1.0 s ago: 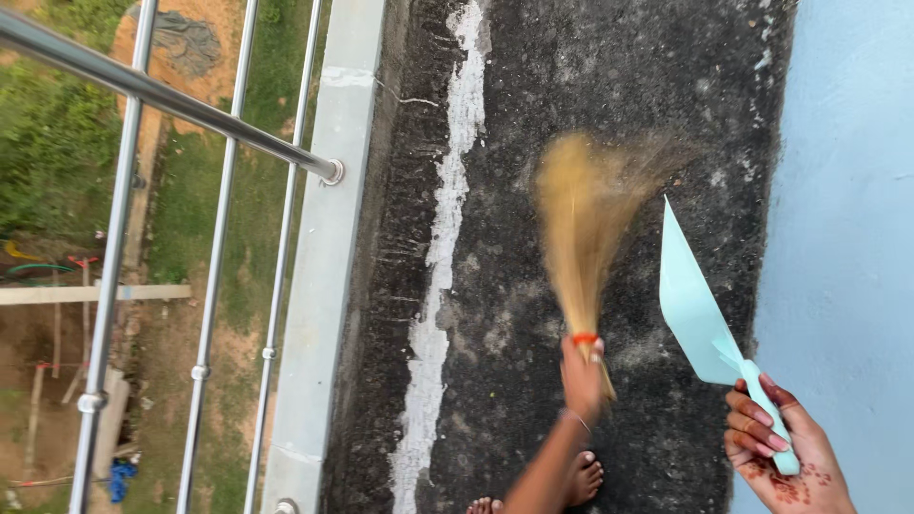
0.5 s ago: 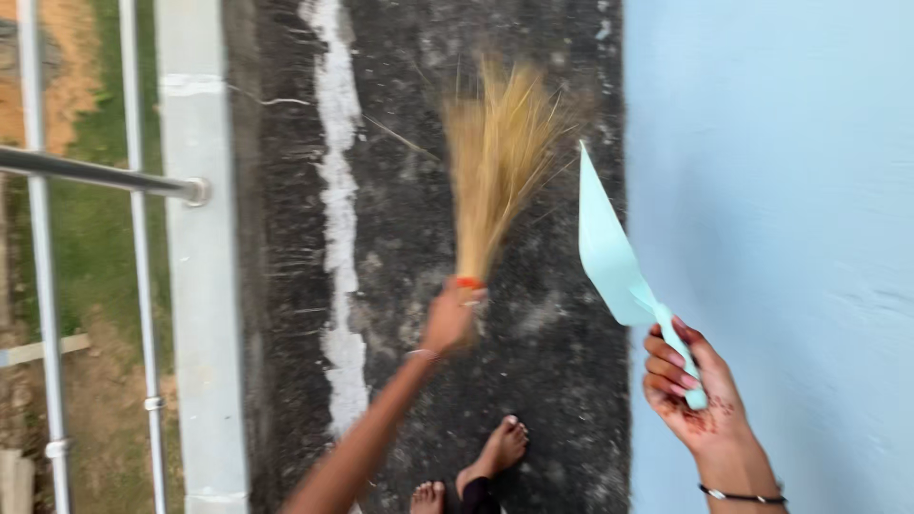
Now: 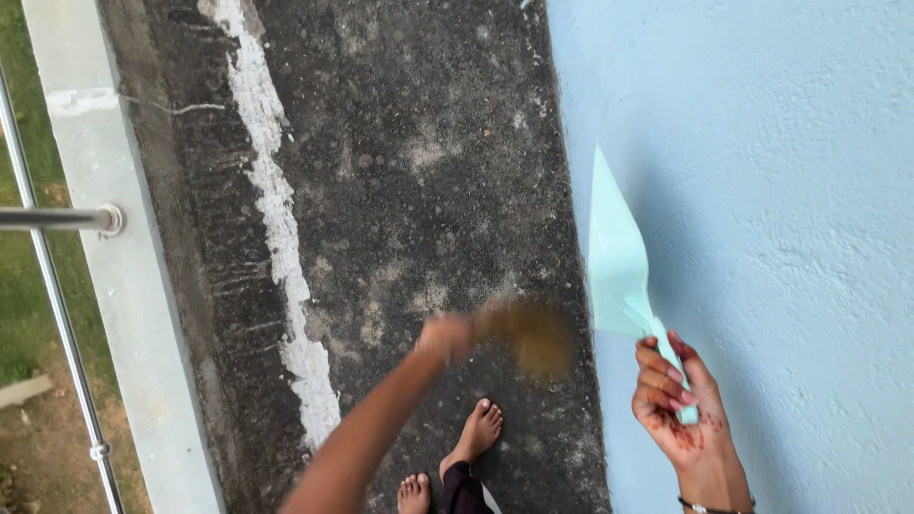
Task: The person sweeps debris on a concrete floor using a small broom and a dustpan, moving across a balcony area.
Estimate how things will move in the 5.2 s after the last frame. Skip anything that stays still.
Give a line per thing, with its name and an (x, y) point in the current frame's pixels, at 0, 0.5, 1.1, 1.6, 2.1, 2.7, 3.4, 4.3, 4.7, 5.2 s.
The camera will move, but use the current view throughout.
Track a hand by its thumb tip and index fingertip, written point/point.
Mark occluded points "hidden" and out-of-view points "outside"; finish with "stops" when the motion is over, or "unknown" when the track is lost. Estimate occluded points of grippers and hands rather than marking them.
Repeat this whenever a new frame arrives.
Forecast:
small straw broom: (514, 328) (487, 418) (446, 293) (389, 54) outside (362, 47) outside (462, 63) outside outside
mint green plastic dustpan: (623, 278) (604, 291) (574, 178) (533, 92) (516, 27) outside outside outside outside outside
left hand: (462, 343)/(463, 335) (432, 427)/(442, 404) (370, 334)/(387, 310) (331, 133)/(330, 119) (307, 40)/(293, 35) (412, 38)/(423, 51) (354, 13)/(355, 24) (408, 104)/(406, 106) outside outside
right hand: (671, 338)/(659, 348) (650, 355)/(635, 361) (610, 245)/(595, 248) (572, 141)/(559, 149) (561, 84)/(548, 93) outside/(539, 2) outside outside outside outside

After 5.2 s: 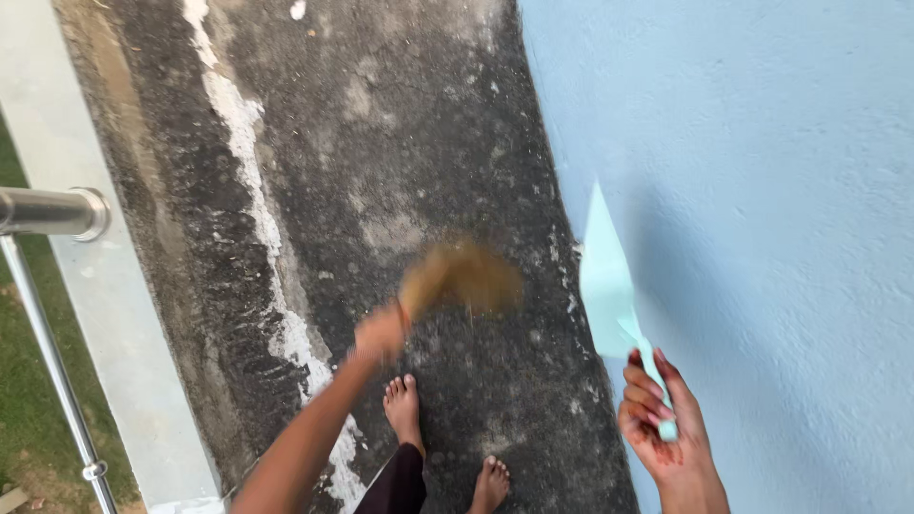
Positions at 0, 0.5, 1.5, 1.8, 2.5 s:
small straw broom: (446, 280) (524, 321) (279, 289) (307, 239) (308, 25)
mint green plastic dustpan: (610, 296) (556, 228) (483, 148) (466, 88) (513, 11)
left hand: (403, 328)/(393, 306) (494, 329)/(488, 328) (333, 288)/(337, 287) (348, 201)/(359, 211) (340, 120)/(328, 123)
right hand: (657, 353)/(638, 357) (569, 289)/(545, 297) (518, 182)/(490, 183) (512, 131)/(485, 135) (562, 46)/(535, 56)

